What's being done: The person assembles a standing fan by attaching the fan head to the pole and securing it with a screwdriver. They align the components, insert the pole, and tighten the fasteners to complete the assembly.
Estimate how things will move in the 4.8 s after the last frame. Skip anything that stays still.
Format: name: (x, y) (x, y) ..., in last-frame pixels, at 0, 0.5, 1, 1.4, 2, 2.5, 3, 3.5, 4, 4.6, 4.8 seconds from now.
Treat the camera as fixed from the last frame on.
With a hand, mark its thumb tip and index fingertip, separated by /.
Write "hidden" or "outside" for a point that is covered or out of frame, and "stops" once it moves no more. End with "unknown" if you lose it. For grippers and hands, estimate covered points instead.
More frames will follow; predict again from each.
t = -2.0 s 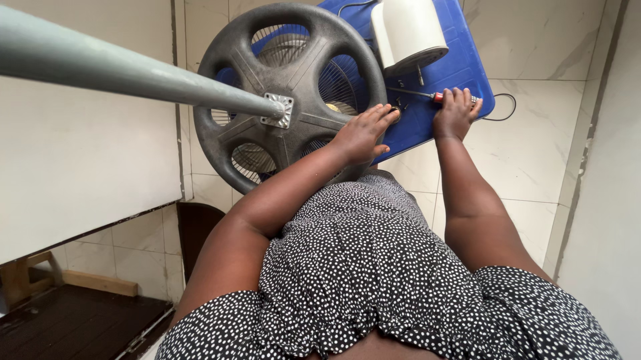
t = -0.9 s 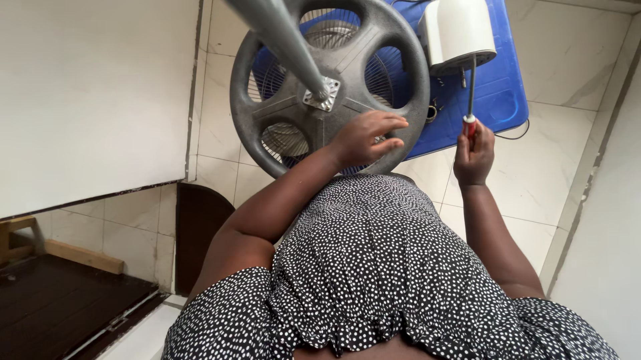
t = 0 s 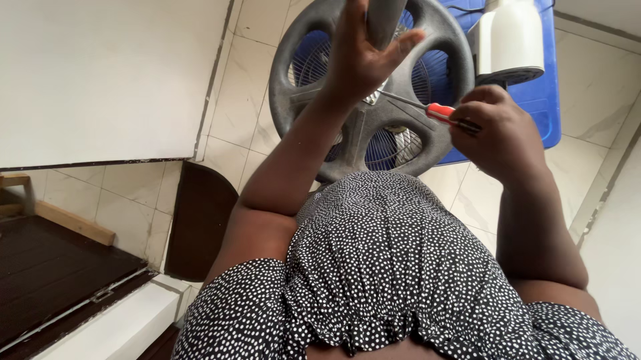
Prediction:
red and white handled screwdriver: (433, 110) (400, 93) (391, 84) (393, 83) (391, 85) (391, 84) (388, 87) (386, 88) (385, 87) (392, 85) (390, 85)
left hand: (419, 40)/outside (409, 27)/outside stops
right hand: (451, 128)/(453, 113) (412, 101)/(416, 72) (404, 88)/(405, 60) (406, 87)/(408, 56) (404, 87)/(403, 56) (406, 88)/(405, 57) (400, 94)/(392, 68) (401, 93)/(391, 72) (395, 90)/(393, 65) (399, 82)/(407, 69) (399, 81)/(406, 68)

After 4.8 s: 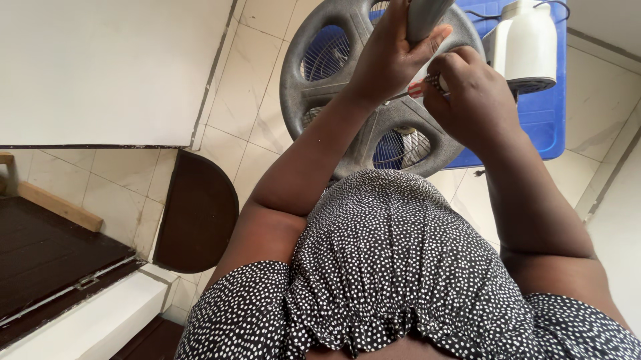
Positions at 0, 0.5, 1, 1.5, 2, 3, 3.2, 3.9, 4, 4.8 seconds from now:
right hand: (425, 86)/(434, 74) (424, 90)/(431, 75) (425, 89)/(431, 74) (423, 106)/(419, 84) (421, 91)/(431, 61) (404, 81)/(438, 61) (406, 79)/(433, 48) (410, 98)/(427, 74) (406, 95)/(425, 78) (417, 93)/(427, 81)

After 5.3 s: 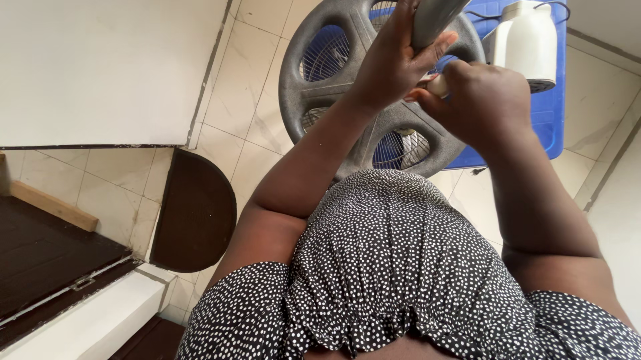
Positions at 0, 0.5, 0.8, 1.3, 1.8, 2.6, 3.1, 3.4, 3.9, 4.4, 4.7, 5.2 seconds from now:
red and white handled screwdriver: (418, 92) (421, 89) (424, 84) (422, 89) (425, 87) (421, 95) (419, 99) (425, 101) (436, 83) (421, 106) (434, 91) (510, 95)
left hand: (453, 43)/outside (457, 46)/outside (451, 44)/outside (454, 44)/outside (451, 42)/outside (456, 50)/(434, 0) (456, 55)/(437, 1) (458, 50)/(442, 2) (455, 51)/(433, 2) (451, 52)/outside (452, 52)/(433, 7) (444, 55)/(420, 4)
right hand: (414, 97)/(447, 81) (423, 98)/(434, 73) (416, 79)/(446, 71) (420, 96)/(430, 63) (414, 87)/(431, 77) (422, 85)/(436, 55) (424, 114)/(432, 95) (415, 104)/(426, 105) (420, 86)/(448, 90) (412, 125)/(420, 106) (421, 89)/(454, 82) (522, 104)/(538, 96)

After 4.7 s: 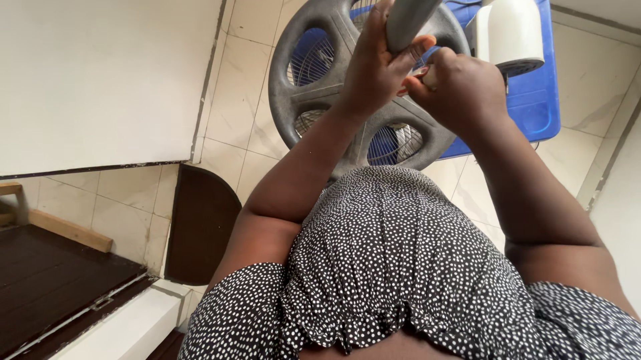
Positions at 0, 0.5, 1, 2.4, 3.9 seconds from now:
red and white handled screwdriver: (409, 85) (484, 82) (450, 92) (459, 91) (459, 91)
small metal screw: hidden hidden hidden (486, 120) (429, 94)
left hand: (427, 45)/(404, 4) (421, 49)/(391, 2) (410, 64)/(363, 27) (450, 144)/(464, 120) (411, 99)/(414, 87)
right hand: (404, 84)/(437, 74) (506, 89)/(522, 80) (444, 113)/(458, 98) (487, 120)/(487, 117) (439, 95)/(431, 88)

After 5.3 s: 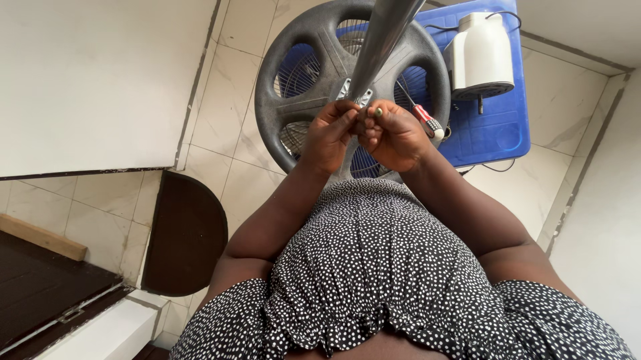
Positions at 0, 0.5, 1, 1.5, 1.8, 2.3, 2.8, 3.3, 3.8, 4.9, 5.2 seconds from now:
small metal screw: (379, 112) (371, 113) (373, 113) (356, 137) (358, 138) (374, 113) hidden hidden hidden hidden hidden
left hand: (349, 113)/(355, 107) (350, 111)/(353, 107) (352, 118)/(344, 90) (360, 142)/(357, 131) (358, 142)/(354, 133) (361, 131)/(346, 102) (372, 93)/(356, 56) stops
right hand: (383, 108)/(374, 114) (380, 107)/(370, 115) (379, 109)/(370, 115) (363, 134)/(356, 136) (361, 143)/(362, 135) (377, 117)/(376, 112) (375, 95)/(369, 90) (381, 97)/(374, 97) (373, 96)/(366, 95) (371, 97)/(363, 86) (372, 96)/(363, 87)

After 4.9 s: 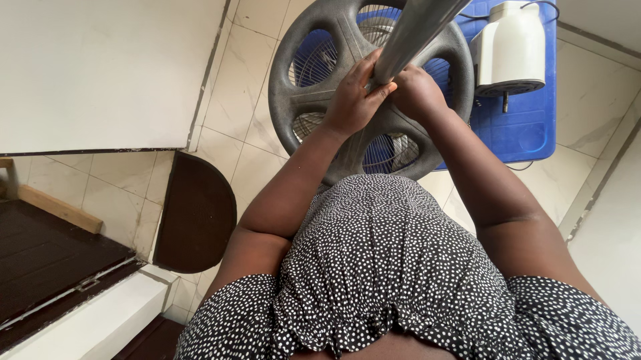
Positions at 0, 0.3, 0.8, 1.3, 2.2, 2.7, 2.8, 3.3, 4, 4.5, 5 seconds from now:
red and white handled screwdriver: (445, 107) (445, 107) (445, 107) (445, 107) (475, 92) (424, 88) (423, 88) (412, 92) (415, 84) (414, 73) (407, 77)
left hand: (395, 87)/(383, 47) (395, 87)/(382, 47) (395, 87)/(381, 49) (388, 106)/(372, 89) (383, 104)/(357, 78) (379, 97)/(365, 72) (378, 98)/(365, 73) (373, 96)/(367, 76) (376, 97)/(365, 74) (370, 99)/(360, 80) (372, 102)/(359, 80)
right hand: (393, 89)/(385, 78) (394, 88)/(385, 78) (391, 87)/(386, 79) (452, 84)/(460, 80) (486, 95)/(516, 84) (425, 89)/(450, 68) (424, 90)/(448, 70) (411, 105)/(419, 79) (395, 94)/(414, 70) (397, 78)/(413, 48) (396, 84)/(409, 52)

